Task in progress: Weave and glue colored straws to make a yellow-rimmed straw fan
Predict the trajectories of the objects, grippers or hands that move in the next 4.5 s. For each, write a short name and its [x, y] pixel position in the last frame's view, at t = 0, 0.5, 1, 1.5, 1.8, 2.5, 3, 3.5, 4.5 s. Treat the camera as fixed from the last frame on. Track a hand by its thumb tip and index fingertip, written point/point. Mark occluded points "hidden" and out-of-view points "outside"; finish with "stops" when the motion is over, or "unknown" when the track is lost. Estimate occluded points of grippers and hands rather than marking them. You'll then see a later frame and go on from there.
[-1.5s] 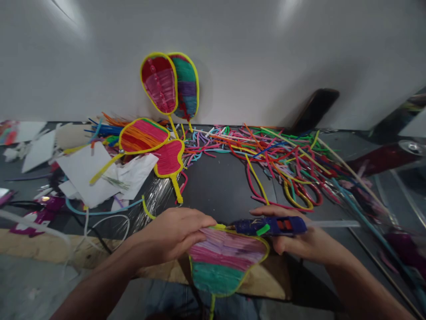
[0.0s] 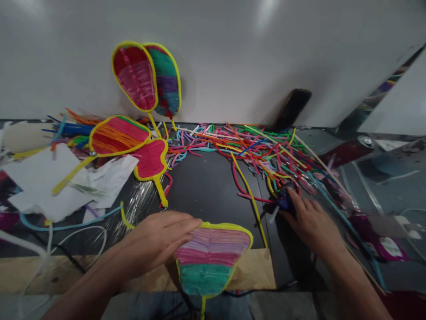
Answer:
short light blue pipe cleaner piece: hidden hidden hidden [222, 218] [212, 227] [211, 225] [210, 224] stops
right hand: [284, 209]/[287, 188] [269, 176]/[263, 173] [255, 168]/[253, 169] [230, 209]/[223, 218] [212, 220]/[212, 227] [213, 217]/[213, 225] [211, 218]/[212, 224] [214, 215]/[214, 223] [216, 214]/[215, 221]

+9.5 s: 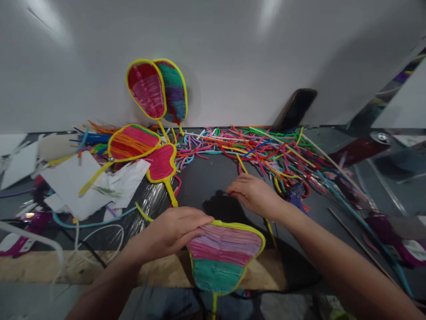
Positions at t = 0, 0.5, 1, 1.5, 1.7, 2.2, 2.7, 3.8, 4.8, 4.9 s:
long yellow pipe cleaner: [143, 214] [142, 215] [142, 215] [142, 215] [141, 215] [135, 227] [180, 272] [181, 267] [179, 269] [177, 274]
left hand: [202, 231]/[212, 221] [203, 232]/[215, 222] [203, 234]/[214, 224] [204, 234]/[216, 218] [201, 233]/[213, 215] [196, 222]/[203, 224] [200, 223]/[209, 220] [199, 218]/[206, 214] [190, 228]/[197, 223] [189, 232]/[195, 230]
right hand: [232, 192]/[225, 195] [233, 201]/[222, 199] [216, 216]/[217, 225] [219, 227]/[218, 231] [216, 228]/[217, 230] [218, 230]/[220, 229] [225, 229]/[226, 228] [242, 219]/[233, 222] [229, 196]/[230, 196] [222, 197]/[225, 198]

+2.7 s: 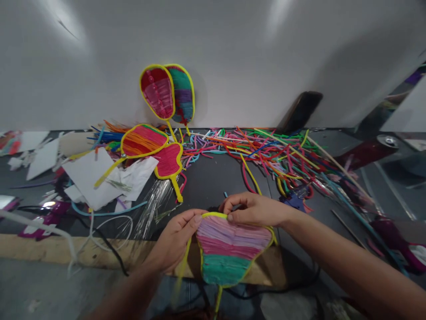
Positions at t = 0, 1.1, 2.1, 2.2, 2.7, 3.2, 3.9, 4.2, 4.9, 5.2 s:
short light blue pipe cleaner piece: [226, 195] [226, 195] [227, 194] [229, 196] [237, 205] [235, 210] hidden hidden hidden hidden
long yellow pipe cleaner: [184, 258] [185, 255] [182, 257] [181, 261] [181, 255] [183, 253] [184, 253] [182, 257] [180, 258] [202, 213]
left hand: [204, 215]/[212, 214] [203, 211]/[209, 208] [194, 220]/[201, 217] [193, 223]/[198, 223] [195, 220]/[201, 218] [195, 218]/[201, 215] [198, 217]/[205, 213] [199, 216]/[205, 212] [204, 216]/[209, 213] [216, 215]/[218, 215]
right hand: [226, 221]/[228, 221] [243, 213]/[234, 216] [231, 194]/[233, 194] [224, 194]/[228, 195] [242, 202]/[242, 206] [241, 209]/[238, 211] [226, 198]/[212, 199] [237, 216]/[224, 215] [238, 230]/[223, 220] [238, 229]/[223, 222]

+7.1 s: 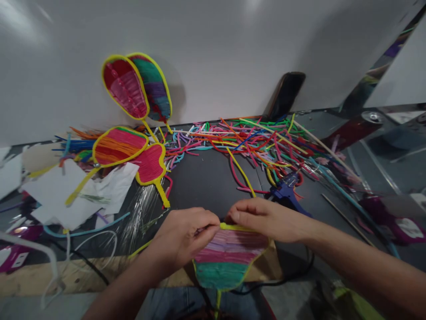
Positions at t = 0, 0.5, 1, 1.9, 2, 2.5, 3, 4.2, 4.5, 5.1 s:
long yellow pipe cleaner: [140, 250] [137, 253] [135, 255] [138, 256] [139, 255] [137, 255] [135, 259] [212, 225] [211, 222] [133, 262]
left hand: [211, 226]/[217, 233] [212, 228]/[217, 233] [213, 227]/[217, 232] [209, 233]/[218, 231] [211, 233]/[219, 232] [209, 230]/[216, 231] [211, 231]/[219, 232] [202, 226]/[209, 227] [202, 224]/[208, 224] [204, 224]/[211, 223]
right hand: [228, 218]/[232, 231] [234, 235]/[223, 232] [234, 237]/[222, 235] [225, 235]/[229, 236] [227, 235]/[229, 234] [226, 213]/[224, 223] [233, 234]/[224, 238] [226, 227]/[220, 233] [234, 219]/[221, 213] [233, 228]/[221, 228]

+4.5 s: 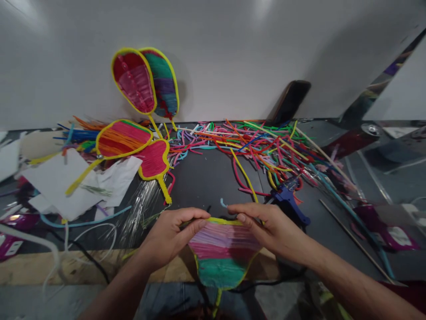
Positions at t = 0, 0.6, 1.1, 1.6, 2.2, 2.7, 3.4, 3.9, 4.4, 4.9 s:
pink, purple and green striped fan with yellow rim: [224, 252] [227, 254] [229, 255] [231, 257] [223, 276] [234, 273] [225, 233] [195, 228] [181, 236] [218, 239]
blue hot glue gun: [284, 194] [284, 194] [284, 194] [284, 194] [284, 194] [284, 194] [284, 194] [283, 194] [291, 198] [288, 184]
long yellow pipe cleaner: [214, 220] [137, 254] [132, 268] outside [161, 289] [185, 250] [181, 225] [174, 230] [170, 238] [174, 238]
left hand: [206, 220]/[212, 221] [208, 221]/[214, 221] [207, 220]/[214, 211] [211, 235]/[207, 208] [226, 231]/[227, 212] [228, 219]/[228, 205] [217, 197]/[217, 188] [194, 193]/[196, 183] [190, 197]/[190, 191] [206, 204]/[209, 194]
right hand: [238, 217]/[224, 211] [236, 226]/[224, 226] [239, 223]/[228, 224] [244, 228]/[233, 225] [288, 248]/[265, 249] [261, 250]/[254, 252] [253, 211]/[239, 210] [285, 212]/[288, 195] [297, 213]/[298, 193] [274, 199]/[269, 197]

